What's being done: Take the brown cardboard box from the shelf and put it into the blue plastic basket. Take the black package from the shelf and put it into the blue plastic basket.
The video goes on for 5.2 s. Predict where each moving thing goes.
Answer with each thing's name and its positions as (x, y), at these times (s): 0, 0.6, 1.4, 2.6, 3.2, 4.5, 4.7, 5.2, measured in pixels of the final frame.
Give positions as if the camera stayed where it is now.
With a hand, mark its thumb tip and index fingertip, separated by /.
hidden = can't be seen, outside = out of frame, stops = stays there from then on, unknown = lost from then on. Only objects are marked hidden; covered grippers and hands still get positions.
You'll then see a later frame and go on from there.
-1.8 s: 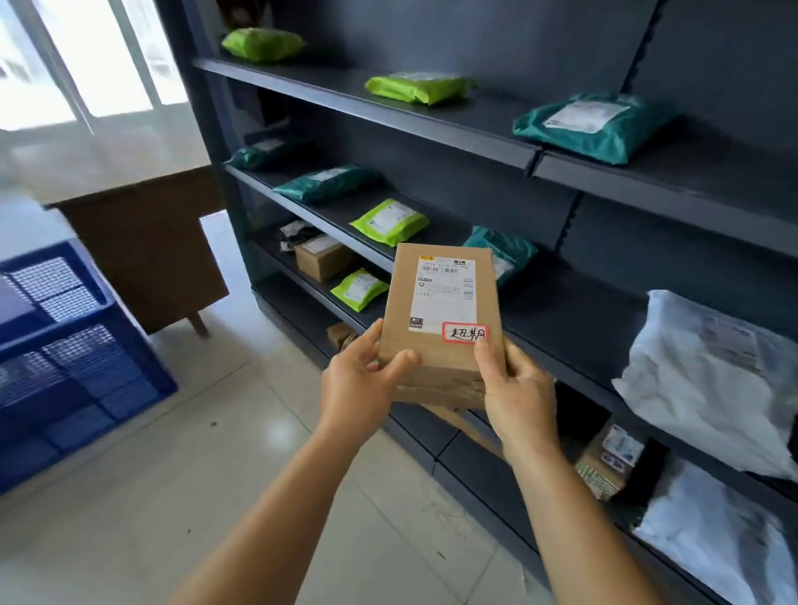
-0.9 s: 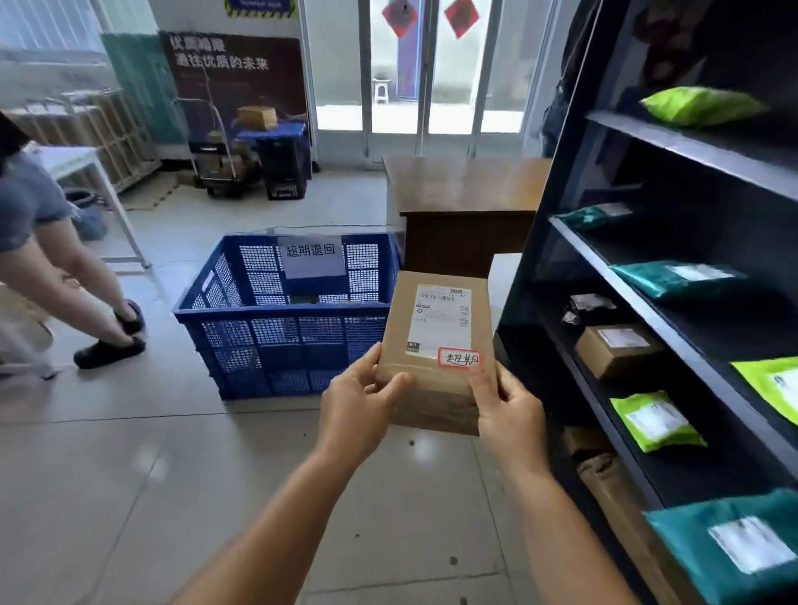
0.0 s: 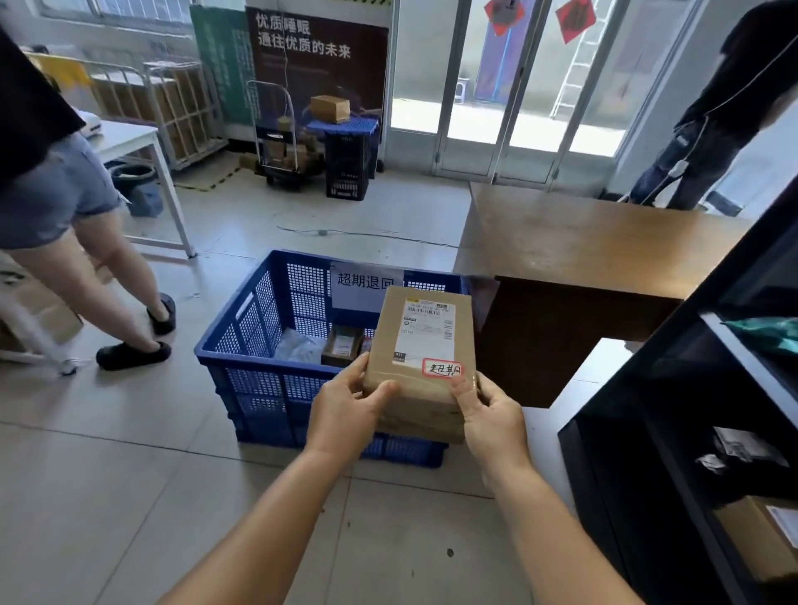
brown cardboard box with red-bordered sticker: (423, 359) (357, 257) (370, 272) (367, 383) (367, 386) (373, 331) (373, 331) hidden
left hand: (396, 381)/(369, 345) (344, 282)/(336, 266) (354, 291)/(351, 285) (351, 395)/(351, 388) (350, 399)/(351, 391) (419, 274)/(428, 250) (437, 268)/(449, 241) (500, 284)/(525, 252)
right hand: (459, 370)/(456, 360) (389, 280)/(389, 279) (383, 293)/(385, 291) (376, 398)/(374, 392) (376, 396)/(378, 396) (430, 280)/(455, 266) (448, 271)/(476, 257) (511, 294)/(554, 289)

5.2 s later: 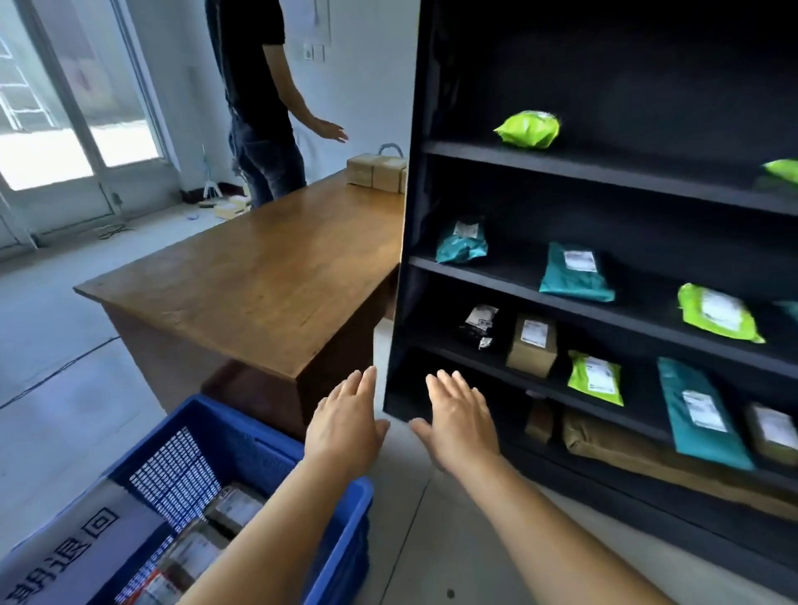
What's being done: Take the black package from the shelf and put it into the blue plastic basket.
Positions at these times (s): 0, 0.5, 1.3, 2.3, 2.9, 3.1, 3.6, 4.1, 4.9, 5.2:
black plastic package: (479, 326) (479, 326) (479, 326) (479, 326) (484, 324) (480, 328) (466, 327) (457, 323) (348, 383) (285, 444)
left hand: (389, 409)/(370, 352) (547, 383)/(535, 331) (547, 338)/(535, 307) (473, 333)/(458, 317) (475, 330)/(457, 317) (475, 337)/(456, 327) (459, 341)/(444, 327) (456, 341)/(436, 329) (356, 419)/(312, 413) (292, 490)/(245, 486)
right hand: (409, 407)/(430, 361) (565, 381)/(583, 346) (574, 343)/(585, 322) (486, 333)/(501, 323) (490, 333)/(508, 333) (488, 340)/(505, 331) (477, 342)/(491, 329) (472, 341)/(479, 322) (382, 388)/(375, 358) (326, 447)/(321, 408)

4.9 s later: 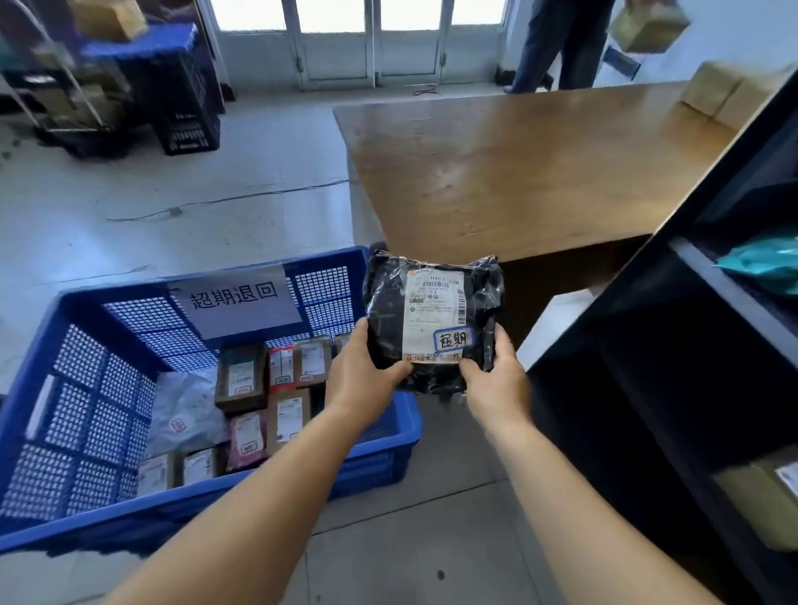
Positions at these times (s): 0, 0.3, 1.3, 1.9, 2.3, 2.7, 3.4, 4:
black plastic package: (433, 321) (332, 328) (314, 359) (334, 401) (350, 405) stops
left hand: (409, 362)/(377, 321) (305, 371)/(282, 334) (301, 375)/(288, 365) (319, 417)/(309, 398) (329, 424)/(327, 407) (326, 432)/(325, 411) (310, 399)/(301, 378) (284, 352)/(279, 319)
right hand: (464, 356)/(488, 319) (361, 362)/(389, 324) (342, 367)/(353, 349) (356, 410)/(363, 398) (373, 417)/(378, 406) (361, 421)/(368, 409) (334, 396)/(346, 375) (311, 347)/(329, 320)

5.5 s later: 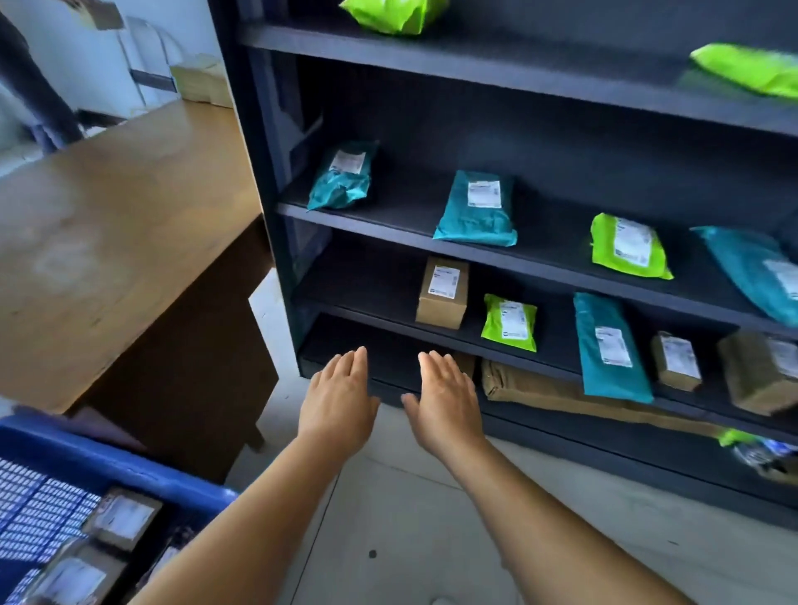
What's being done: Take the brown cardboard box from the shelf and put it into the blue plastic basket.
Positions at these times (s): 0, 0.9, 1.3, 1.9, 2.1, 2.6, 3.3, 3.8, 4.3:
left hand: (379, 383)/(359, 331) (431, 321)/(410, 294) (423, 309)/(406, 289) (428, 292)/(423, 295) (426, 295)/(422, 297) (449, 327)/(424, 323) (501, 335)/(490, 312) (505, 343)/(496, 325) (528, 343)/(514, 322)
right hand: (406, 384)/(426, 342) (469, 323)/(484, 309) (464, 311)/(481, 302) (461, 298)/(463, 305) (460, 300)/(459, 307) (471, 313)/(484, 304) (522, 340)/(531, 320) (527, 344)/(525, 329) (548, 339)/(557, 324)

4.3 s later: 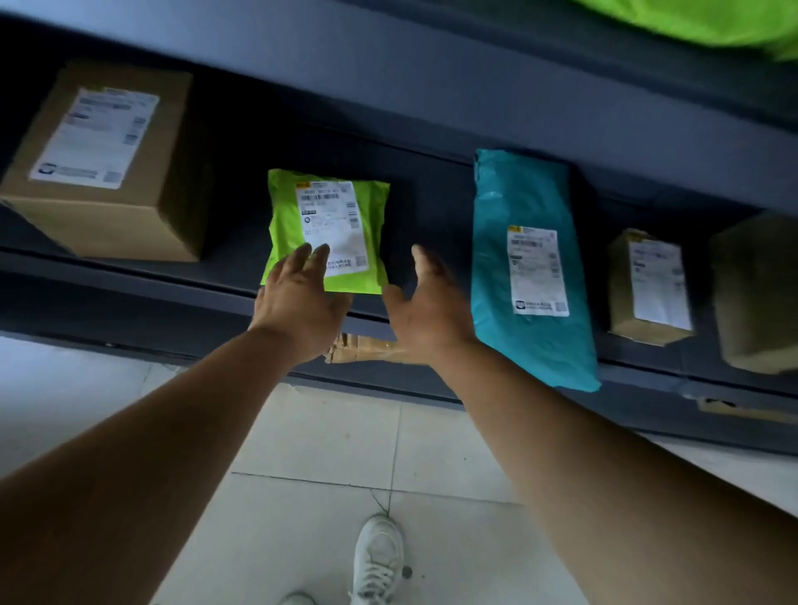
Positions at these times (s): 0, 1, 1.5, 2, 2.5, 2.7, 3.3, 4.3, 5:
left hand: (346, 289)/(320, 236) (527, 346)/(494, 292) (519, 340)/(491, 287) (651, 350)/(644, 280) (660, 352)/(645, 305) (661, 351)/(645, 301) (695, 375)/(662, 315) outside outside
right hand: (389, 278)/(418, 235) (571, 338)/(594, 301) (564, 340)/(577, 292) (681, 321)/(720, 296) (686, 329)/(669, 318) (682, 330)/(668, 317) (731, 368)/(737, 342) outside outside

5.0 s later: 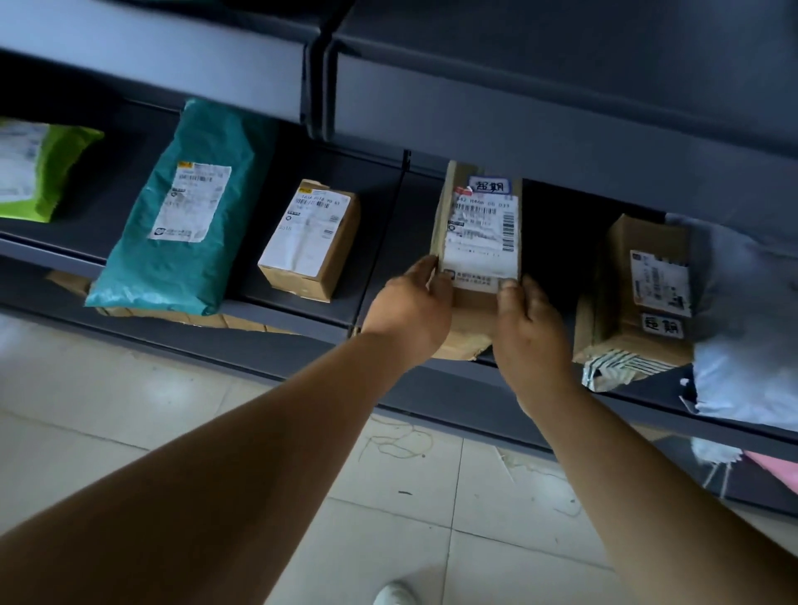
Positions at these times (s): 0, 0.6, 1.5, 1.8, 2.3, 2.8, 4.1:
narrow cardboard box with blue-bordered sticker: (479, 256) (432, 308) hidden hidden hidden hidden outside
left hand: (441, 270)/(442, 257) (395, 357)/(413, 317) unknown
right hand: (512, 278)/(500, 274) (464, 346)/(458, 322) unknown

